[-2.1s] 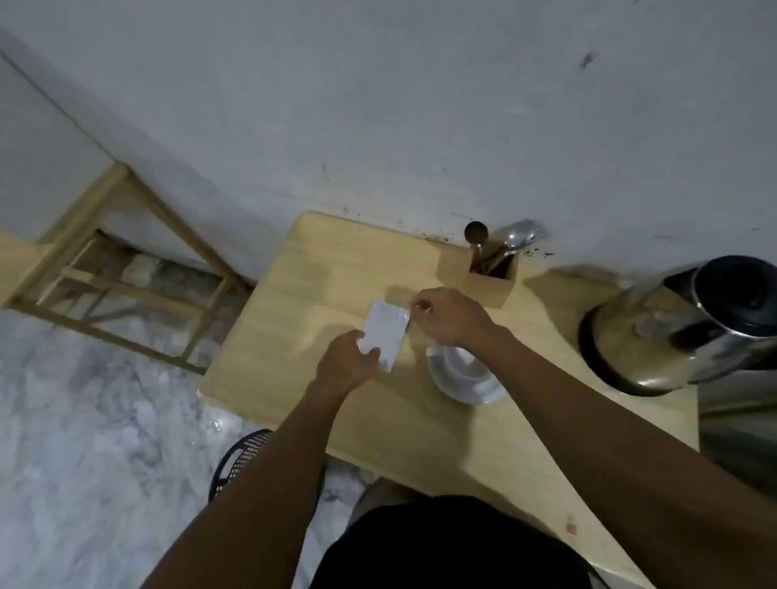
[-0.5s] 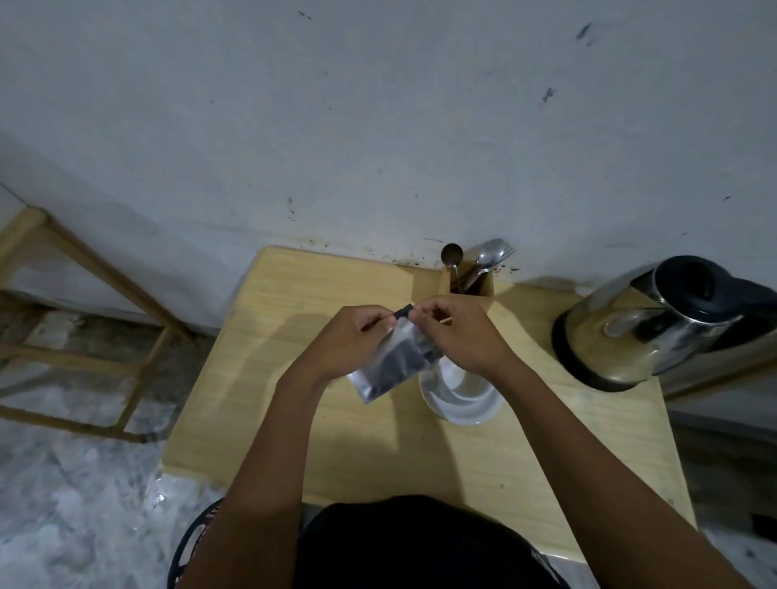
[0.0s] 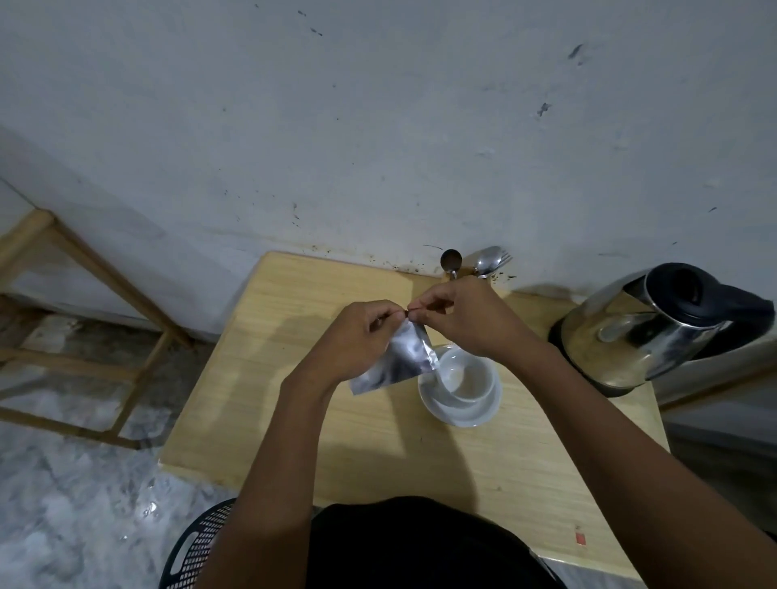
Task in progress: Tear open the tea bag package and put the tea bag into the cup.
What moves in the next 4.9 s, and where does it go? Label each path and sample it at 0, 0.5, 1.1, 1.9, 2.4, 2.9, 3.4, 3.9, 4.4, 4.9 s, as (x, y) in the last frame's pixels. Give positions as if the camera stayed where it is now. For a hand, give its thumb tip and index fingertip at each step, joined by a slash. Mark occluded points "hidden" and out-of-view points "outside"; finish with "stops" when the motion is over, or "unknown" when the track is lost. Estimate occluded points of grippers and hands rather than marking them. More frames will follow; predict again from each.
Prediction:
silver foil tea packet: (396, 356) (396, 353) (398, 349) (402, 354) (405, 352) (397, 340) (396, 336) (365, 345) (354, 349) (456, 356)
narrow foil strip: hidden hidden hidden hidden hidden hidden (442, 327) (418, 368) (389, 389) (389, 389)
left hand: (401, 316)/(408, 327) (399, 305)/(413, 320) (403, 299)/(418, 315) (405, 295)/(421, 311) (407, 303)/(424, 328) (393, 297)/(406, 316) (384, 298)/(400, 312) (351, 311)/(366, 311) (338, 317)/(350, 313) (434, 340)/(442, 346)
right hand: (411, 313)/(408, 311) (407, 311)/(410, 317) (416, 309)/(417, 308) (424, 313)/(420, 312) (423, 303)/(423, 310) (428, 318)/(424, 315) (465, 340)/(456, 338) (427, 348)/(432, 337) (407, 316)/(398, 317) (477, 357)/(470, 354)

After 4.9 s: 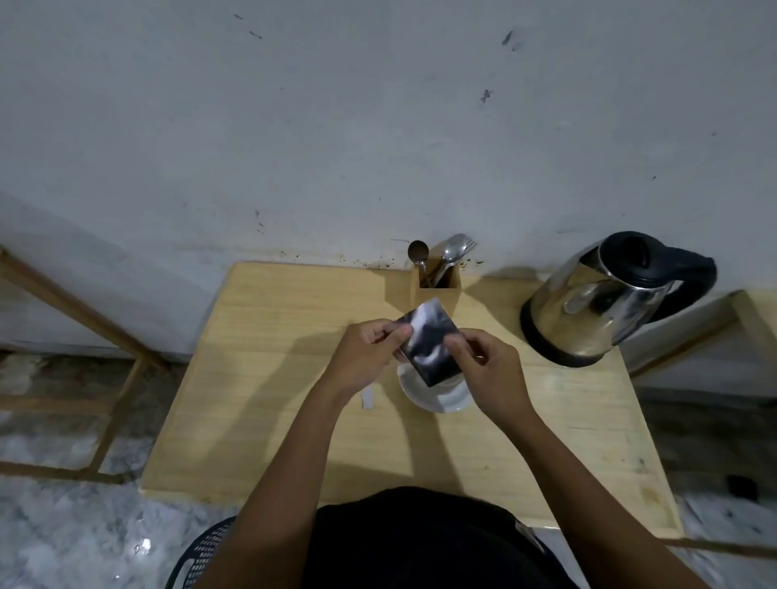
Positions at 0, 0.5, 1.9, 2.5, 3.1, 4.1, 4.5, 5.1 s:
silver foil tea packet: (430, 342) (482, 361) (447, 348) (448, 340) (447, 343) stops
left hand: (407, 329)/(415, 334) (428, 341)/(422, 332) (425, 346)/(431, 341) (423, 349)/(426, 350) (422, 351)/(426, 349) (434, 348)/(433, 343) (444, 344)/(444, 345) (439, 347)/(438, 349)
right hand: (450, 341)/(443, 339) (495, 376)/(509, 356) (466, 333)/(449, 311) (476, 331)/(472, 328) (475, 333)/(472, 333) (467, 341)/(466, 341) (476, 336)/(473, 333) (470, 347)/(463, 344)

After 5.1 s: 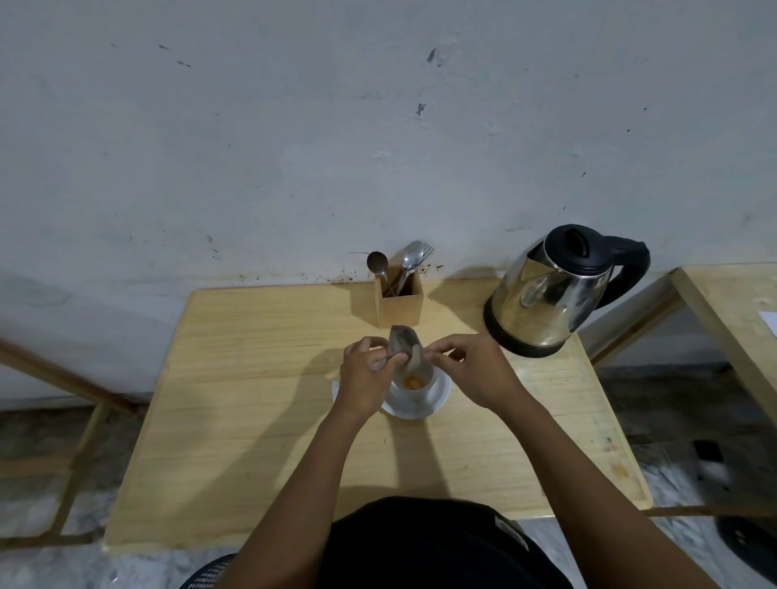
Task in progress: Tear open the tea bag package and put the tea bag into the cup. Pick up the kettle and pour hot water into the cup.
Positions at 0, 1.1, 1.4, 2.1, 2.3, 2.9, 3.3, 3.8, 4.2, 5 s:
silver foil tea packet: (409, 351) (340, 388) (347, 392) (343, 389) (338, 380) (336, 391) stops
left hand: (405, 354)/(404, 356) (338, 387)/(330, 393) (340, 403)/(318, 371) (345, 408)/(337, 390) (368, 385)/(360, 372) (385, 364)/(389, 381) (385, 365)/(390, 384) (382, 362)/(388, 388) (386, 362)/(390, 383) (385, 373)/(400, 381)
right hand: (434, 350)/(427, 349) (390, 388)/(407, 346) (396, 391)/(411, 343) (407, 381)/(422, 345) (452, 363)/(457, 346) (602, 287)/(599, 280) (618, 239)/(612, 238) (606, 227)/(620, 268) (606, 243)/(627, 269) (595, 214)/(639, 239)

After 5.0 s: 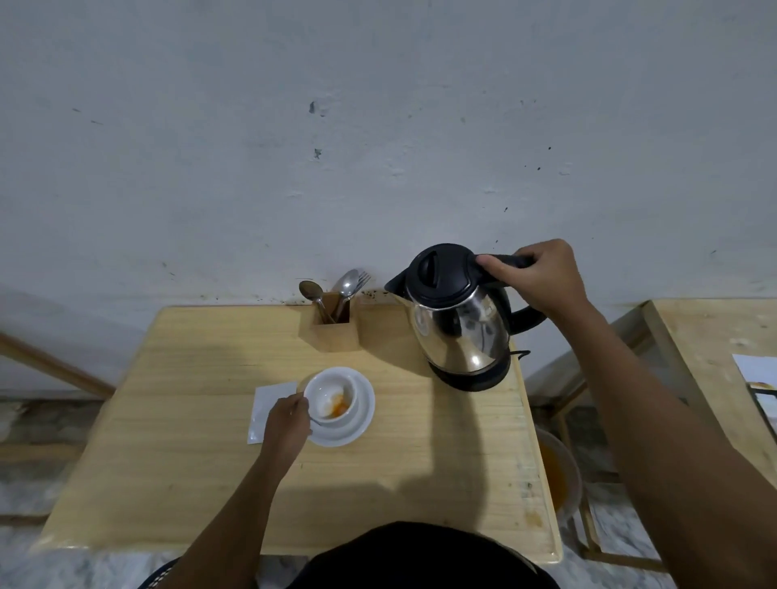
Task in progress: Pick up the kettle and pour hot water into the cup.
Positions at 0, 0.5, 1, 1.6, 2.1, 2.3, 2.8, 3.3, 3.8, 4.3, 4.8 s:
steel electric kettle with black lid: (456, 316) (425, 351) (417, 363) (419, 361) (431, 358) (434, 357) (436, 358) (435, 363) (433, 364) (435, 351) (477, 324)
left hand: (302, 400)/(312, 409) (305, 397)/(310, 390) (304, 399)/(309, 390) (305, 398)/(308, 387) (304, 397)/(305, 386) (304, 397)/(306, 387) (304, 397)/(306, 386) (304, 397)/(306, 386) (305, 397)/(308, 386) stops
right hand: (478, 259)/(531, 284) (369, 295)/(415, 297) (341, 334)/(361, 320) (328, 339)/(351, 321) (335, 336)/(362, 317) (338, 336)/(365, 319) (338, 337)/(368, 320) (340, 342)/(368, 324) (353, 330)/(377, 317) (440, 269)/(493, 309) (553, 275)/(558, 319)

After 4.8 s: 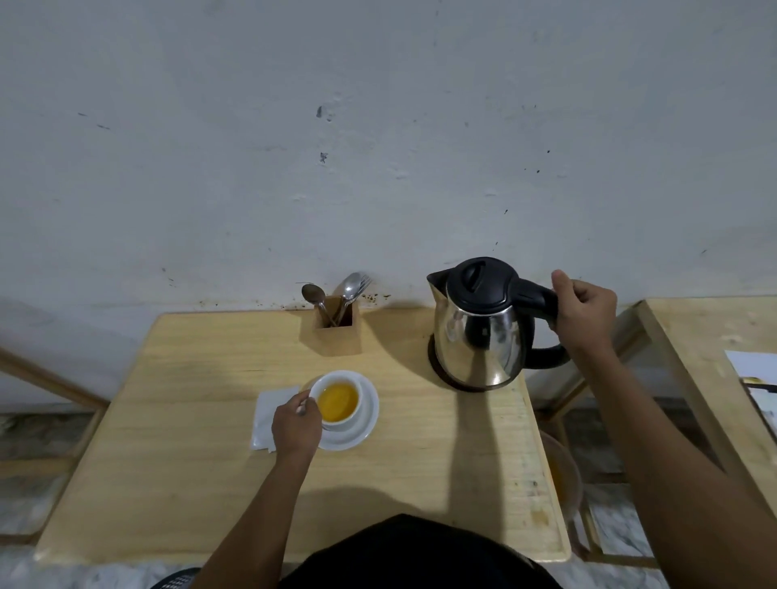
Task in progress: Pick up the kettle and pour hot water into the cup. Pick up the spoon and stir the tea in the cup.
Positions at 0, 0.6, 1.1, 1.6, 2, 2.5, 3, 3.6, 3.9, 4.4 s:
small metal spoon: (321, 304) (321, 304) (321, 304) (321, 304) (321, 304) (320, 305) (322, 288) (363, 351) (362, 375) (350, 408)
right hand: (556, 273)/(561, 316) (551, 277)/(551, 313) (553, 261)/(551, 302) (498, 286)/(497, 279) (364, 319)/(355, 317) (324, 309)/(331, 316) (320, 288)/(326, 297) (368, 368)/(355, 360) (370, 398)/(367, 378) (370, 426)/(371, 421)

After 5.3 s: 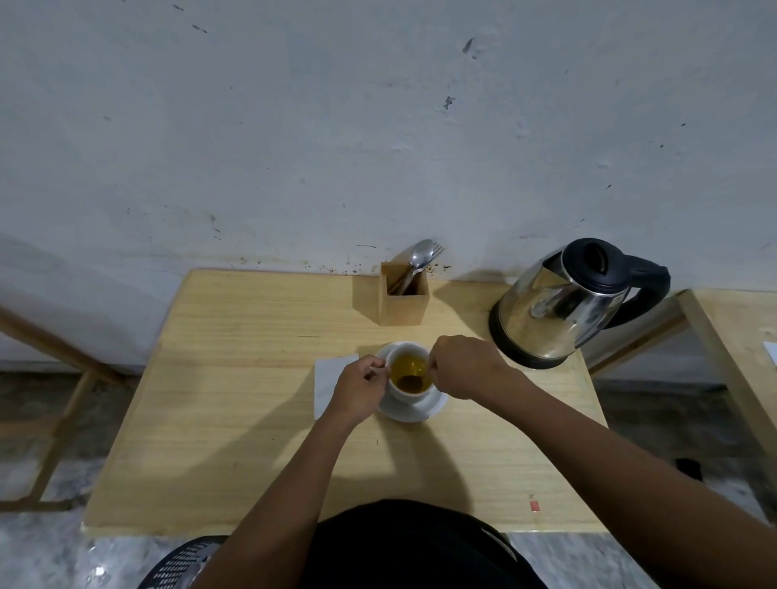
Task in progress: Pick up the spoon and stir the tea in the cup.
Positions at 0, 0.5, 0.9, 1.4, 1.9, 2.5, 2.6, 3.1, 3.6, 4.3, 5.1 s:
small metal spoon: (420, 378) (426, 378) (421, 357) (414, 362) (417, 369) (442, 367) (447, 368) stops
right hand: (435, 364)/(438, 358) (442, 357)/(445, 350) (440, 346)/(439, 342) (429, 350)/(430, 345) (436, 360)/(432, 359) (472, 387)/(464, 374) (474, 391)/(467, 378) (465, 407)/(461, 390) (463, 406)/(457, 388) (459, 404)/(451, 396) (464, 398)/(455, 392)

